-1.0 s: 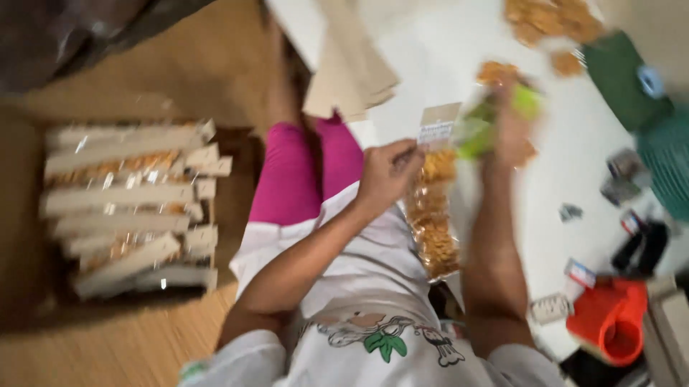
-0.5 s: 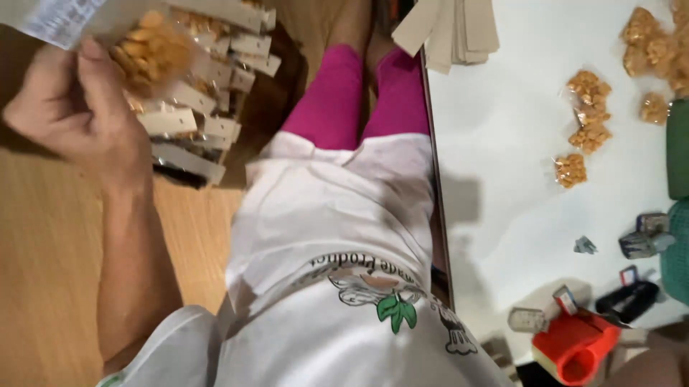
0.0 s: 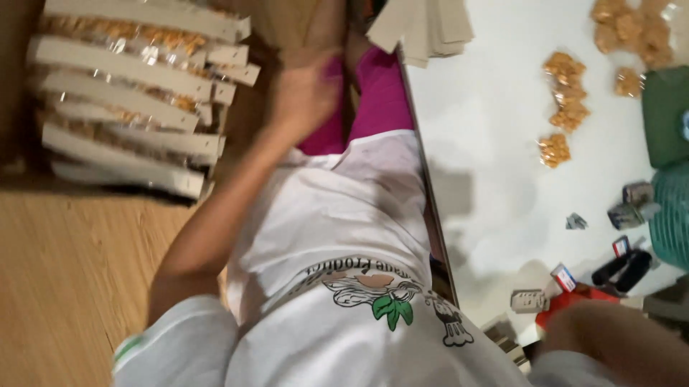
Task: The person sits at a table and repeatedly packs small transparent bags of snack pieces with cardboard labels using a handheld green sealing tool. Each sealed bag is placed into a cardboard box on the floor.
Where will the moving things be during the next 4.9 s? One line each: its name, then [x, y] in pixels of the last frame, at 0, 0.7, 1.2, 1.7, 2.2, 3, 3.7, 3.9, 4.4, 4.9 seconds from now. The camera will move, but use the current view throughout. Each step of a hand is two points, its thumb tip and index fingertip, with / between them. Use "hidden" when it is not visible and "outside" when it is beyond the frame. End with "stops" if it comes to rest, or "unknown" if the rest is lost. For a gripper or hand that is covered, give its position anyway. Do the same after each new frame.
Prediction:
green handheld stapler: hidden [593, 162] [528, 167] [517, 181] [537, 155] [533, 129] [569, 116] [573, 116] [585, 111] [522, 136]
long cardboard label strip: hidden outside [472, 14] [459, 28] [504, 37] [533, 41] [585, 75] [589, 73] [517, 35] [537, 18]
small clear snack bag: [553, 149] [553, 149] [553, 149] [544, 156] [489, 162] [485, 144] [509, 145] [516, 147] [462, 138] [479, 135]
small clear snack bag: [570, 115] [570, 115] [570, 115] [570, 115] [570, 115] [570, 115] [570, 115] [570, 115] [566, 112] [496, 114]
left hand: [333, 81]/[343, 53] [422, 6]/[413, 10] [450, 80]/[445, 81] [438, 92]/[437, 89] [472, 89]/[470, 84] [493, 96]/[489, 90] [511, 123]/[510, 125] [517, 128]/[511, 134] [466, 112]/[468, 103] [483, 99]/[486, 94]
right hand: [584, 285]/[575, 250] [561, 160]/[587, 151] [521, 175]/[540, 166] [513, 188]/[530, 176] [514, 151]/[520, 157] [500, 120]/[512, 114] [629, 81]/[585, 72] [618, 82]/[592, 75] [569, 116]/[588, 109] [492, 132]/[501, 127]

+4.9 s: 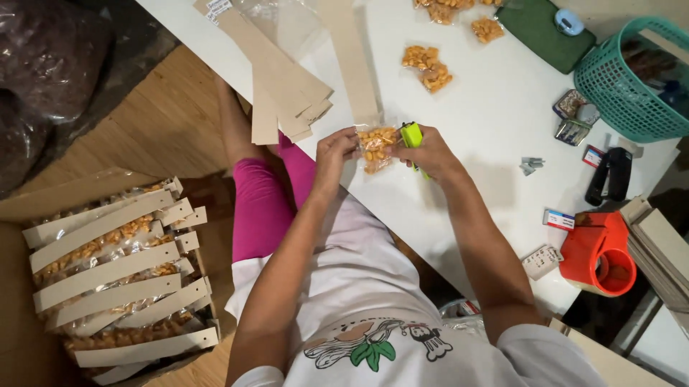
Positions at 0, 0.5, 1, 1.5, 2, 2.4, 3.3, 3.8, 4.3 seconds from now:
green handheld stapler: [412, 140] [438, 105] [417, 106] [459, 61] [402, 136] [400, 139] [408, 100] [423, 70] [398, 104]
long cardboard label strip: [351, 59] [389, 62] [399, 65] [344, 84] [341, 70] [347, 68] [386, 66] [319, 88] [337, 61]
small clear snack bag: [376, 162] [392, 167] [398, 164] [382, 182] [380, 179] [378, 182] [392, 180] [379, 180] [380, 182]
small clear snack bag: [377, 140] [395, 150] [400, 154] [379, 164] [376, 163] [374, 167] [393, 166] [373, 166] [375, 167]
small clear snack bag: [435, 77] [435, 77] [435, 77] [434, 77] [373, 144] [373, 148] [393, 153] [364, 149] [372, 153]
small clear snack bag: [420, 57] [420, 57] [420, 57] [420, 57] [420, 57] [420, 57] [420, 57] [421, 50] [368, 137]
left hand: [357, 137]/[361, 129] [382, 134]/[384, 132] [389, 138]/[389, 151] [361, 147]/[352, 156] [351, 139]/[357, 133] [355, 136]/[362, 136] [376, 139]/[383, 147] [344, 134]/[348, 135] [340, 128]/[350, 126]
right hand: [386, 153]/[394, 141] [445, 70]/[424, 90] [423, 60]/[408, 84] [434, 68]/[460, 58] [382, 154]/[390, 143] [377, 161]/[390, 149] [406, 59]/[400, 89] [425, 78]/[433, 60] [374, 114]/[377, 103]

